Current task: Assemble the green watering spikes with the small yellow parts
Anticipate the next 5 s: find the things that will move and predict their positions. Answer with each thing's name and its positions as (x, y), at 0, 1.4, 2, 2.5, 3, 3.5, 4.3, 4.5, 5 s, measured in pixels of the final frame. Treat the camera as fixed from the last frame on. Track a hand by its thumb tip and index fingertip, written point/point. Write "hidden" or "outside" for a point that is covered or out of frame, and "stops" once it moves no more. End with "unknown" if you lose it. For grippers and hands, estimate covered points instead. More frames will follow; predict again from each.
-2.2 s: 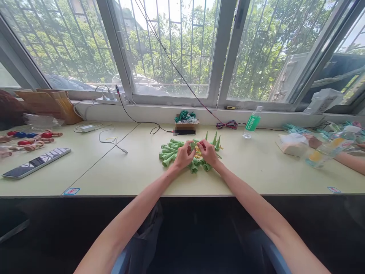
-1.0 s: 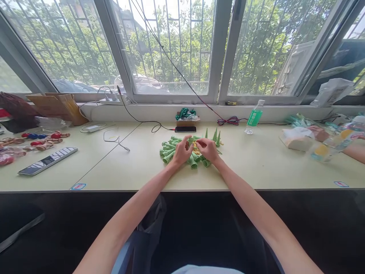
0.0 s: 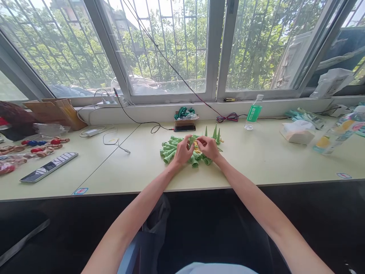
left hand: (194, 144)/(194, 137) (193, 144)/(193, 136) (193, 144)/(192, 136) (194, 144)/(193, 136) (194, 145)/(194, 137) (194, 144)/(194, 136) (195, 144)/(196, 135) (194, 142)/(194, 133) (187, 133)/(194, 139)
right hand: (197, 141)/(196, 143) (196, 141)/(195, 142) (196, 141)/(195, 142) (197, 141)/(196, 143) (197, 140)/(199, 145) (197, 138)/(199, 146) (197, 138)/(202, 146) (196, 139)/(198, 144) (199, 138)/(198, 141)

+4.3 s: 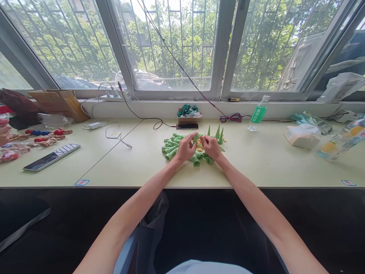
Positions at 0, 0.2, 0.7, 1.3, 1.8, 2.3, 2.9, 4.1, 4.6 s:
left hand: (197, 142)/(198, 133) (197, 140)/(197, 131) (190, 131)/(196, 138) (194, 134)/(200, 138) (200, 140)/(196, 130) (195, 134)/(196, 150) (200, 140)/(199, 146) (197, 142)/(200, 136) (194, 134)/(194, 145)

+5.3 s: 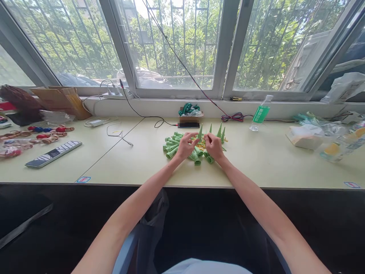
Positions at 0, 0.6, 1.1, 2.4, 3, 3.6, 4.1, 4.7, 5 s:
green watering spike: (200, 134) (200, 137) (200, 142) (198, 136) (199, 137) (201, 135) (201, 132) (198, 138) (198, 138)
left hand: (200, 139)/(200, 135) (199, 135)/(198, 147) (200, 138)/(200, 145) (195, 131)/(201, 147) (196, 133)/(203, 145) (202, 142)/(200, 133) (196, 133)/(197, 143) (196, 133)/(200, 148) (199, 135)/(203, 147)

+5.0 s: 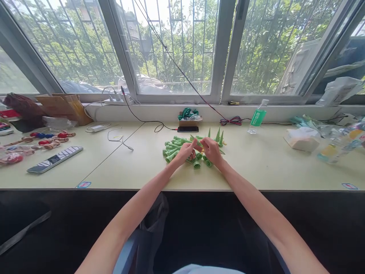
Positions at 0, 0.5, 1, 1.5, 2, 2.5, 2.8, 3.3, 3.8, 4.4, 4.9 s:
left hand: (199, 139)/(203, 151) (189, 134)/(203, 150) (198, 139)/(201, 150) (202, 145)/(199, 148) (195, 136)/(199, 152) (199, 140)/(198, 149) (202, 144)/(201, 142) (195, 136)/(196, 154) (195, 137)/(197, 155) (196, 138)/(197, 154) (197, 139)/(196, 152)

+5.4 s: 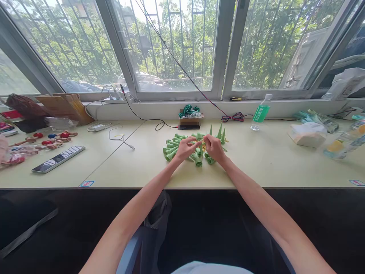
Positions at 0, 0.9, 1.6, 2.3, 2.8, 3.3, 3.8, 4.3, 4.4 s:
green watering spike: (201, 147) (199, 139) (201, 139) (202, 144) (201, 140) (203, 136) (201, 140) (202, 147) (202, 148)
left hand: (202, 142)/(199, 144) (195, 132)/(202, 153) (198, 136)/(206, 148) (203, 142)/(199, 146) (205, 148)/(205, 137) (201, 139)/(199, 138) (200, 137)/(200, 150) (203, 142)/(198, 147) (203, 143)/(200, 144)

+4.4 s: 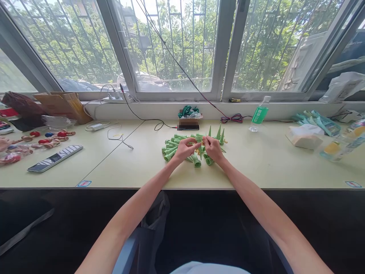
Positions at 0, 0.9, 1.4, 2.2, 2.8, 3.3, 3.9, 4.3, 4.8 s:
green watering spike: (201, 148) (197, 140) (198, 141) (199, 139) (200, 138) (199, 142) (201, 149) (199, 142) (199, 142)
left hand: (202, 144)/(199, 145) (195, 133)/(198, 150) (197, 136)/(200, 150) (202, 145)/(200, 141) (196, 135)/(199, 153) (199, 138)/(199, 151) (203, 145)/(199, 142) (196, 135)/(198, 153) (198, 137)/(201, 150)

